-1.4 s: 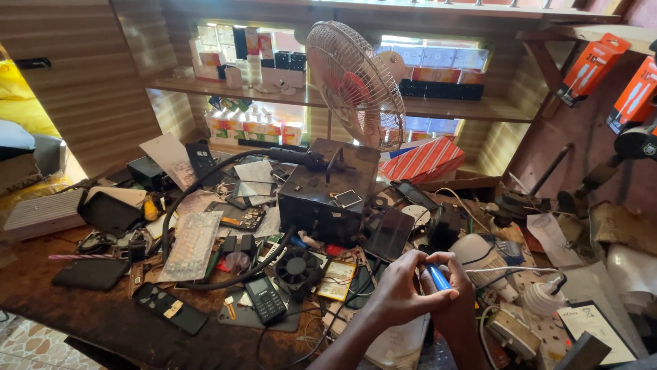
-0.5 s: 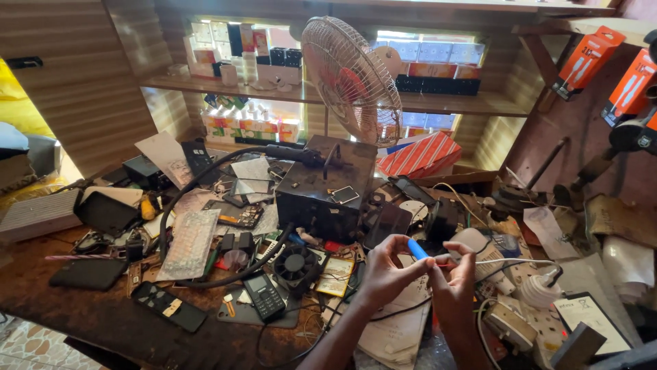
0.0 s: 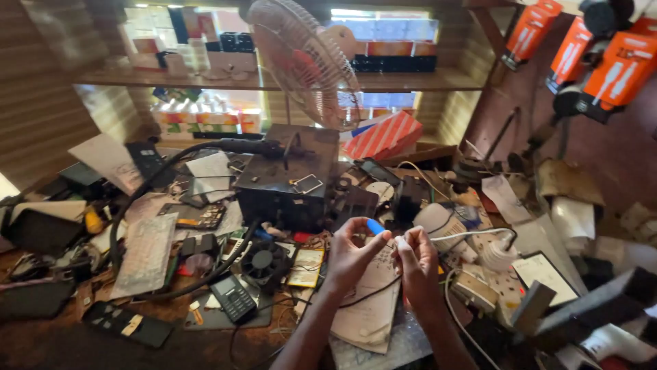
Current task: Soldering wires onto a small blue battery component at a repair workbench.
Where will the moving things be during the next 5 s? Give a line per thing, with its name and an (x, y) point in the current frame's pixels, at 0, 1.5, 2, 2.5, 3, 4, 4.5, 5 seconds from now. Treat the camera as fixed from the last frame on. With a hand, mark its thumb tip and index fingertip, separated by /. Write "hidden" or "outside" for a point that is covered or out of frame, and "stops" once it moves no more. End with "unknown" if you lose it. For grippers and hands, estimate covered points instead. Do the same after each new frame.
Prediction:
small blue cylindrical battery: (377, 228) (393, 242) (391, 240) (386, 235) (386, 236) (387, 238) (395, 243) (394, 242)
thin black cable: (372, 294) (381, 290) (379, 292) (375, 292) (373, 292) (375, 292) (387, 286) (388, 287)
left hand: (390, 233)/(377, 229) (402, 251)/(392, 233) (403, 251)/(389, 233) (397, 247)/(385, 232) (396, 244)/(383, 233) (399, 248)/(385, 235) (408, 255)/(392, 238) (408, 256)/(392, 237)
right hand: (401, 240)/(408, 249) (413, 240)/(394, 235) (412, 244)/(399, 236) (408, 236)/(398, 242) (404, 239)/(402, 255) (408, 239)/(404, 259) (415, 240)/(411, 258) (415, 238)/(409, 259)

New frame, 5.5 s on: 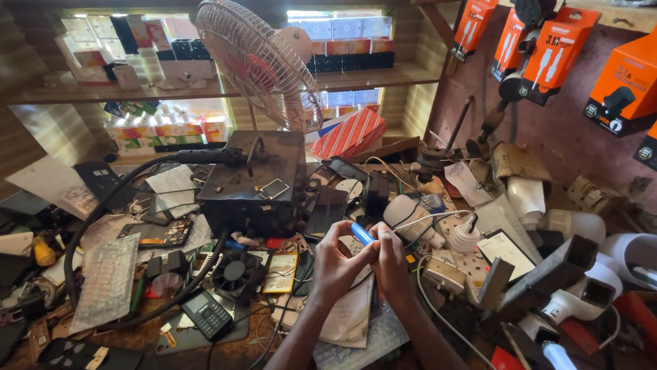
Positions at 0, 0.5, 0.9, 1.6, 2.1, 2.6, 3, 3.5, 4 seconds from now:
small blue cylindrical battery: (362, 234) (362, 236) (362, 236) (363, 234) (368, 239) (370, 242) stops
left hand: (378, 243)/(358, 229) (379, 246)/(359, 229) (379, 246)/(359, 229) (377, 244)/(359, 230) (383, 254)/(362, 231) (386, 259)/(362, 231) stops
right hand: (382, 232)/(373, 247) (383, 227)/(370, 245) (381, 227)/(371, 250) (383, 230)/(373, 246) (380, 227)/(366, 226) (381, 228)/(365, 230) (379, 228)/(365, 229) (386, 227)/(368, 221) (385, 229)/(369, 221)

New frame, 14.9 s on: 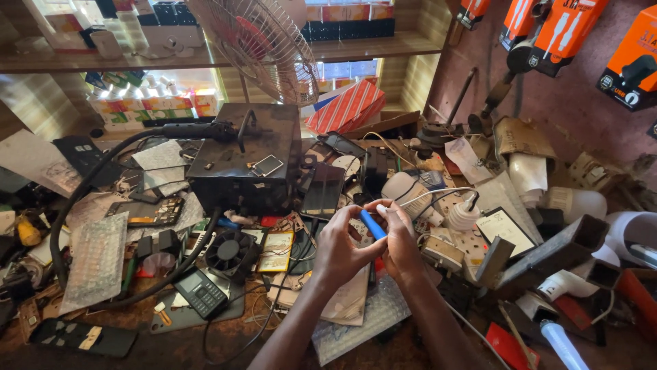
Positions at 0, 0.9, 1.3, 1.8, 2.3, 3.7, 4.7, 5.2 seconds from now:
small blue cylindrical battery: (373, 224) (371, 224) (372, 225) (372, 226) (368, 222) (361, 208) (366, 215) (364, 219)
left hand: (387, 241)/(363, 211) (387, 241)/(362, 213) (387, 242)/(365, 214) (388, 242)/(363, 213) (384, 239)/(360, 208) (370, 239)/(358, 203) (364, 234)/(358, 202) (372, 240)/(357, 201)
right hand: (378, 207)/(366, 205) (380, 207)/(369, 206) (380, 207)/(369, 205) (379, 207)/(369, 206) (375, 208)/(371, 206) (359, 212)/(355, 214) (355, 213)/(354, 214) (368, 207)/(357, 215)

